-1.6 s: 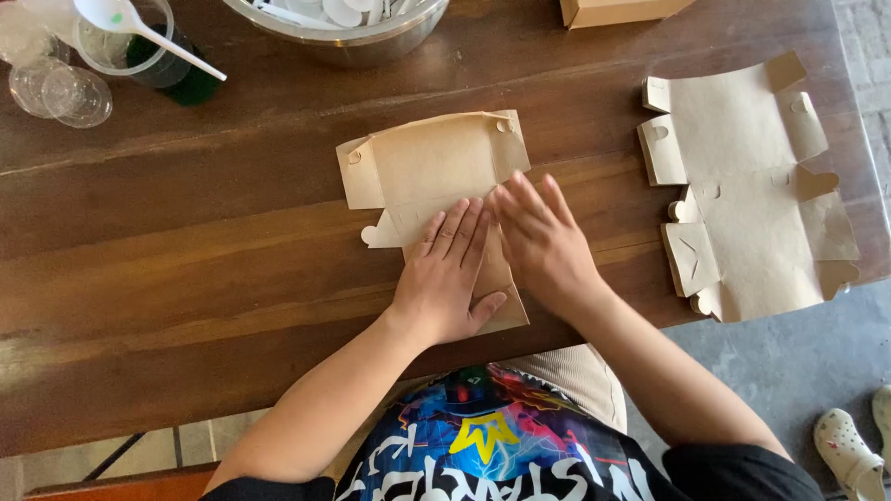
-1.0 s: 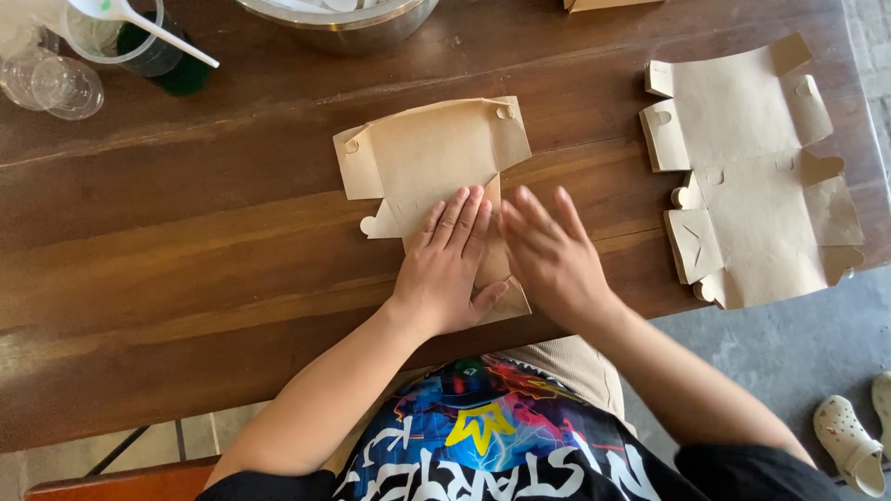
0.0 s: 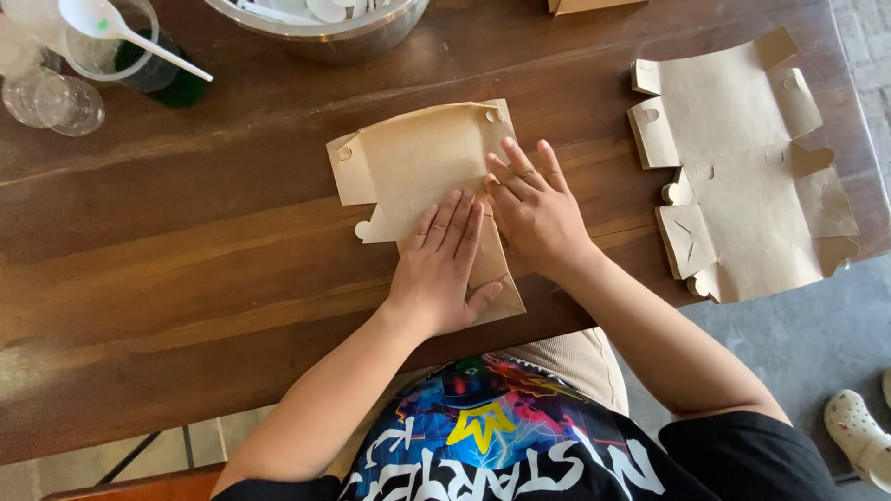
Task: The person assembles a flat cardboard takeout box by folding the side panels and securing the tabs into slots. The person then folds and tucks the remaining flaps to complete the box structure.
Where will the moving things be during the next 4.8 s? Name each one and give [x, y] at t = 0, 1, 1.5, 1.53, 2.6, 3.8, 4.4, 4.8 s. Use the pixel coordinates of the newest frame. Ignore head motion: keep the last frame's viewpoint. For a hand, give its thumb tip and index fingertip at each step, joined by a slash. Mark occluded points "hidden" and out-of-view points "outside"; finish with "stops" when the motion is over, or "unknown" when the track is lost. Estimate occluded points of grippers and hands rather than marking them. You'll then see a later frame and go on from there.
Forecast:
right hand: [490, 196]/[488, 178] [493, 218]/[483, 203] [507, 266]/[498, 252] [505, 251]/[495, 236] [490, 191]/[487, 175] [511, 310]/[505, 294] [488, 193]/[486, 177] [520, 318]/[513, 301]

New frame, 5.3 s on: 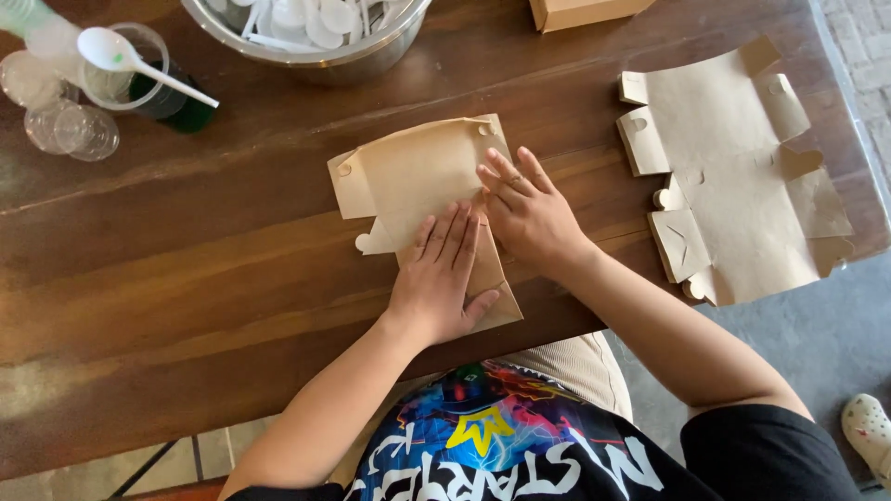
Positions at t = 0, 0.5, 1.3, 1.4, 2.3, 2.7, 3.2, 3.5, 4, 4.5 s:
right hand: [487, 205]/[485, 193] [512, 323]/[508, 306] [512, 322]/[507, 307] [511, 316]/[507, 302] [508, 301]/[501, 285] [487, 206]/[482, 191] [514, 304]/[506, 291] [488, 208]/[486, 196] [519, 323]/[510, 308] [488, 227]/[481, 212]

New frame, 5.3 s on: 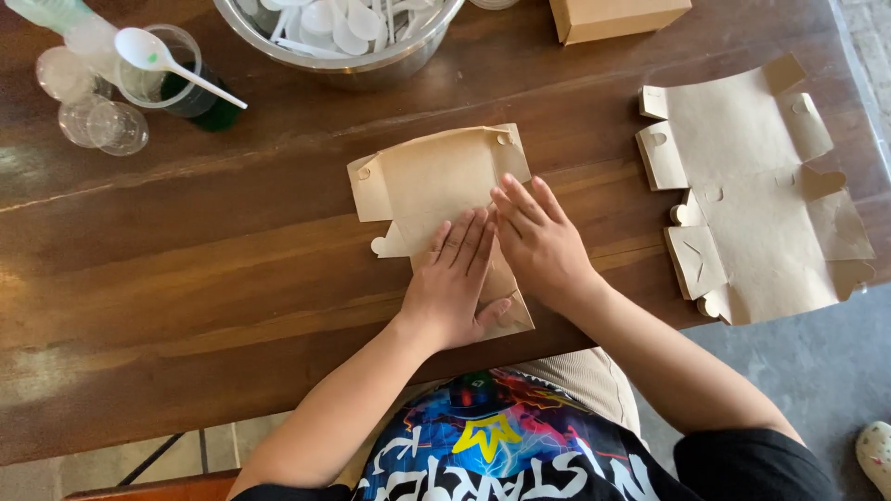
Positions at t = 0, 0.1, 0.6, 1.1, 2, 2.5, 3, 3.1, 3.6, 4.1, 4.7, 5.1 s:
left hand: [509, 303]/[493, 225] [509, 308]/[492, 227] [508, 306]/[493, 226] [507, 307]/[493, 227] [362, 274]/[351, 239] [420, 269]/[417, 244] [438, 292]/[425, 238] [439, 289]/[425, 235] [441, 298]/[420, 241] [440, 281]/[416, 226] [449, 291]/[411, 236] [467, 383]/[440, 317]
right hand: [494, 226]/[494, 214] [505, 256]/[500, 241] [508, 259]/[505, 246] [513, 328]/[511, 315] [464, 282]/[476, 214] [461, 293]/[468, 219] [435, 336]/[428, 245] [437, 339]/[429, 246] [439, 323]/[425, 228] [438, 326]/[425, 228] [444, 320]/[427, 237] [444, 324]/[427, 237]

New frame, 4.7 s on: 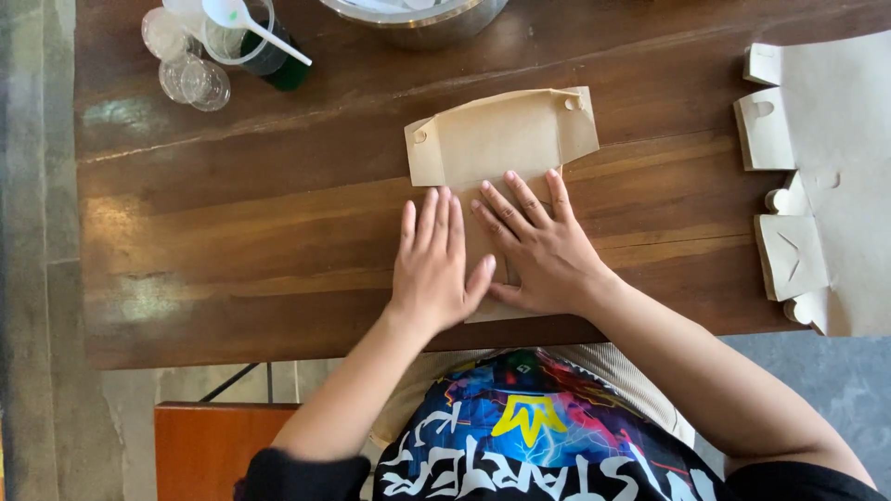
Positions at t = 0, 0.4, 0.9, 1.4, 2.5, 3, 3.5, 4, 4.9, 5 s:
left hand: [492, 262]/[459, 202] [501, 356]/[480, 288] [484, 239]/[455, 184] [498, 317]/[470, 255] [484, 242]/[455, 187] [492, 323]/[470, 262] [496, 290]/[461, 232] [485, 234]/[451, 184] [468, 234]/[455, 186] [468, 239]/[455, 189]

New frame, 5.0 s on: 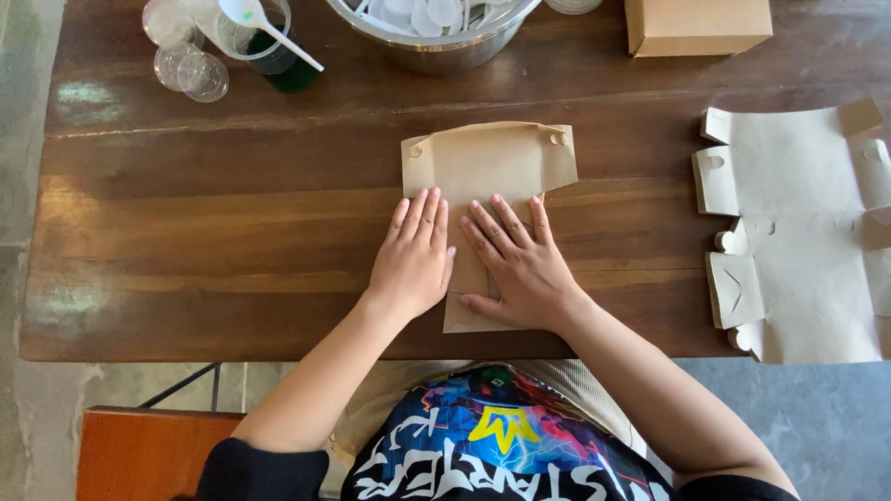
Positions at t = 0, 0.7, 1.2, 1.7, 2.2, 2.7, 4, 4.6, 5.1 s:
left hand: [452, 252]/[444, 203] [455, 267]/[448, 226] [455, 310]/[449, 267] [453, 243]/[447, 202] [458, 319]/[453, 278] [457, 263]/[452, 221] [458, 301]/[457, 259] [458, 320]/[454, 280] [454, 233]/[446, 194]

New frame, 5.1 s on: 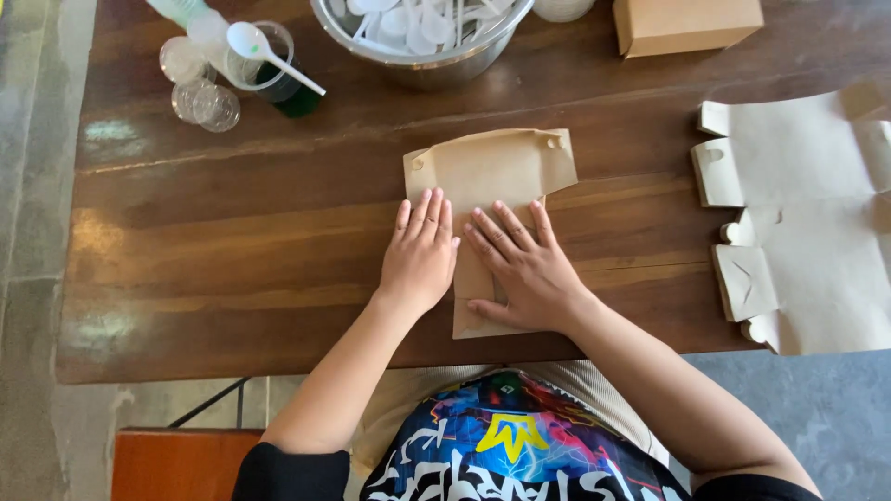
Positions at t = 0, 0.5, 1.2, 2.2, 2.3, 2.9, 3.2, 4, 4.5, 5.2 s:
brown cardboard takeout box blank: [496, 227] [496, 229] [494, 236] [518, 195] [521, 189] [540, 156] stops
left hand: [457, 241]/[448, 204] [467, 327]/[462, 282] [506, 340]/[447, 248] [447, 226]/[450, 198] [444, 219]/[451, 188] [446, 196]/[429, 149] [460, 209]/[449, 195] [455, 167]/[456, 171] [460, 174]/[456, 178] [466, 179]/[459, 184]
right hand: [469, 309]/[466, 226] [467, 309]/[465, 230] [536, 282]/[560, 175] [544, 261]/[530, 201] [537, 258]/[517, 192] [515, 188]/[521, 185] [517, 188]/[521, 186] [507, 160]/[502, 167] [505, 166]/[501, 170] [498, 168]/[494, 172]

